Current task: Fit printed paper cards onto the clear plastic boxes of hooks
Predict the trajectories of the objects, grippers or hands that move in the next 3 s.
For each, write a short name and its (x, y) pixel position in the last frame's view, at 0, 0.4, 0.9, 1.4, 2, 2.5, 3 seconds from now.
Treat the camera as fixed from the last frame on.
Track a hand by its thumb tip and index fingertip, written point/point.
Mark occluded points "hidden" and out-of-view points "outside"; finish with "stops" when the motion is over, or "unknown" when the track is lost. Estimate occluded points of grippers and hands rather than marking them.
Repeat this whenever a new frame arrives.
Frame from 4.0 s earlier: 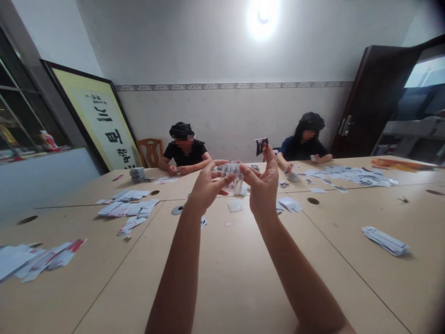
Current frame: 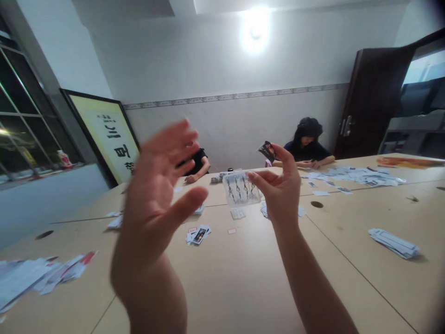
clear plastic box of hooks: (241, 188) (239, 186) (232, 188) stops
dark printed paper card: (268, 151) (266, 153) (244, 182) (240, 186) (237, 189) (232, 190) (238, 189)
left hand: (220, 189)/(201, 141) (241, 185)/(231, 164) (233, 182)/(228, 176) (235, 183)/(232, 182) (233, 185)/(231, 181) (223, 178)/(224, 179) (224, 181)/(229, 181)
right hand: (251, 172)/(271, 147) (250, 171)/(268, 149) (244, 180)/(244, 178) (240, 187)/(238, 185) (241, 188)/(240, 188) (241, 189)/(232, 191) (242, 188)/(240, 185)

